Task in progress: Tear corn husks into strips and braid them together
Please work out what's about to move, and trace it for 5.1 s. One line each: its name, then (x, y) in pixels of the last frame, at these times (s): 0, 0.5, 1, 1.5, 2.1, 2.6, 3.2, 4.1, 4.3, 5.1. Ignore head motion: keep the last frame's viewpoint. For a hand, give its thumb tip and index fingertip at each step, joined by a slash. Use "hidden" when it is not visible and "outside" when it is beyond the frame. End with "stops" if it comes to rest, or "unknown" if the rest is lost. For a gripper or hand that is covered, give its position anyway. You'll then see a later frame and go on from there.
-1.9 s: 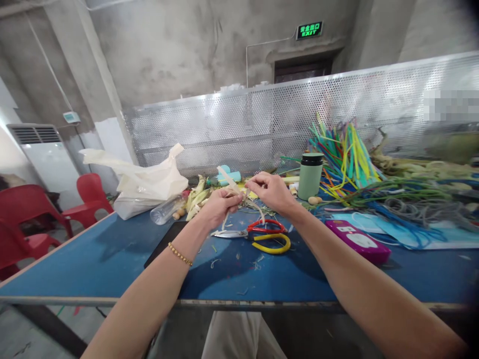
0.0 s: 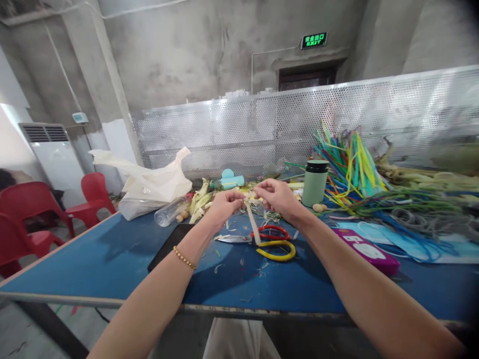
left hand: (247, 204)/(247, 201) (245, 201)/(245, 198) (253, 206)/(248, 207) (258, 213)/(256, 214) (254, 202)/(251, 208) (254, 210)/(252, 212) (254, 210)/(252, 211) (249, 201)/(246, 201) (248, 201)/(245, 202) (248, 200)/(240, 203)
right hand: (252, 190)/(256, 191) (248, 196)/(250, 202) (252, 196)/(248, 199) (248, 193)/(253, 198) (248, 197)/(252, 200) (249, 198)/(252, 202) (251, 196)/(253, 200) (243, 201)/(247, 204) (245, 200)/(248, 202) (245, 198)/(247, 202)

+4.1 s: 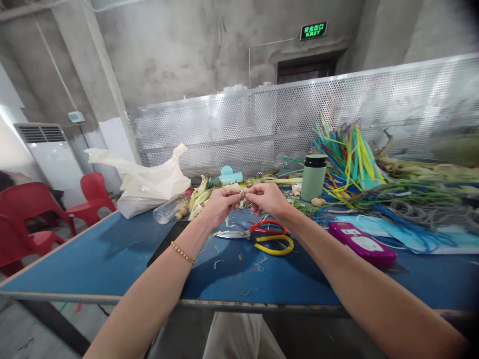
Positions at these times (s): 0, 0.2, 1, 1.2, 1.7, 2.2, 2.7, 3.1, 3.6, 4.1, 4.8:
left hand: (248, 197)/(244, 197) (247, 197)/(244, 198) (246, 196)/(238, 199) (247, 194)/(239, 197) (247, 192)/(241, 198) (249, 195)/(238, 203) (250, 196)/(235, 205) (248, 199)/(244, 199) (249, 203)/(237, 207) (251, 198)/(243, 203) (249, 197)/(246, 204)
right hand: (241, 197)/(246, 200) (244, 196)/(247, 198) (244, 193)/(246, 198) (243, 194)/(247, 199) (245, 190)/(249, 193) stops

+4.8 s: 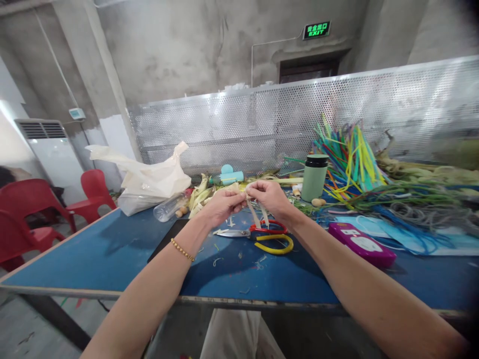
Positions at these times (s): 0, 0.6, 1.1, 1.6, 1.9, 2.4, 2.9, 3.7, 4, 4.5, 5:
left hand: (250, 196)/(247, 203) (247, 197)/(244, 200) (243, 199)/(238, 203) (243, 199)/(241, 203) (246, 201)/(246, 204) (249, 196)/(246, 199) (250, 199)/(245, 207) (246, 202)/(244, 203) (247, 203)/(242, 207) (242, 196)/(240, 195) (244, 196)/(242, 196)
right hand: (248, 191)/(247, 194) (245, 191)/(248, 199) (249, 200)/(249, 200) (250, 197)/(249, 199) (244, 196)/(246, 201) (246, 190)/(248, 194) (245, 192)/(248, 196) (247, 198)/(248, 202) (246, 200)/(248, 202) (255, 182)/(255, 183) (243, 194)/(244, 197)

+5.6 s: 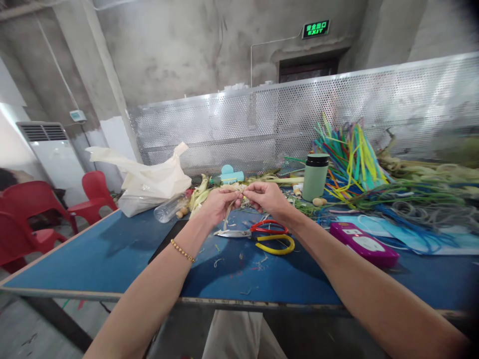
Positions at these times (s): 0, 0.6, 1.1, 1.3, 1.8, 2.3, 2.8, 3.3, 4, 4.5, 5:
left hand: (243, 195)/(241, 194) (246, 190)/(243, 193) (244, 188)/(240, 193) (245, 188)/(243, 192) (247, 195)/(243, 198) (248, 197)/(242, 204) (248, 198)/(241, 207) (251, 198)/(245, 204) (250, 199)/(246, 205) (244, 190)/(241, 191) (247, 192)/(243, 193)

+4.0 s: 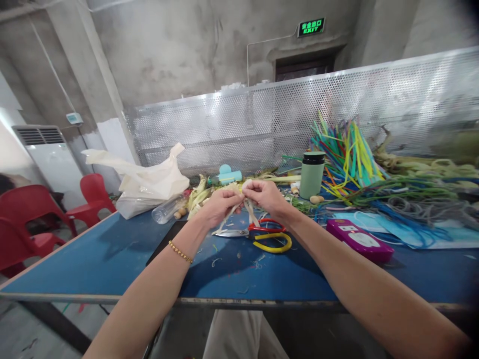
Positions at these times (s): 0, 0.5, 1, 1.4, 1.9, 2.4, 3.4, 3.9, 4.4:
left hand: (247, 199)/(243, 204) (241, 190)/(238, 190) (243, 191)/(240, 192) (243, 191)/(240, 194) (242, 190)/(234, 197) (237, 187)/(235, 190) (249, 200)/(251, 206) (250, 198)/(248, 202) (252, 200)/(249, 202)
right hand: (242, 190)/(245, 196) (238, 194)/(242, 204) (239, 198)/(240, 202) (240, 200)/(242, 202) (239, 198)/(242, 204) (241, 196)/(243, 204) (250, 182)/(252, 191) (246, 186)/(250, 190) (247, 185)/(251, 190)

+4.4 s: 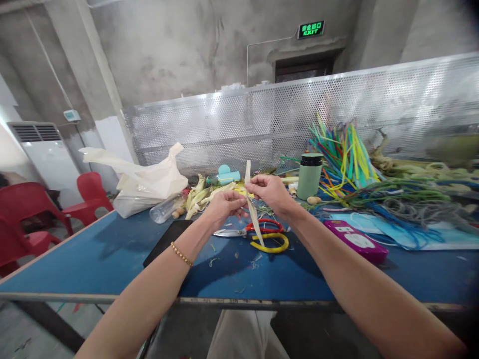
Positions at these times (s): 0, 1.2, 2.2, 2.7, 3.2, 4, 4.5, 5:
pale corn husk braid: (248, 195) (237, 189) (235, 188) (238, 186) (242, 185) (242, 195) stops
left hand: (250, 200)/(247, 202) (243, 191)/(242, 193) (242, 191)/(241, 193) (242, 190)/(240, 192) (243, 188)/(243, 194) (244, 192)/(242, 197) (248, 194)/(248, 200) (246, 196)/(245, 203)
right hand: (245, 186)/(249, 190) (238, 190)/(241, 194) (240, 189)/(240, 193) (242, 181)/(241, 190) (242, 184)/(241, 187) (261, 168)/(262, 173) (244, 187)/(247, 192) (240, 188)/(244, 192)

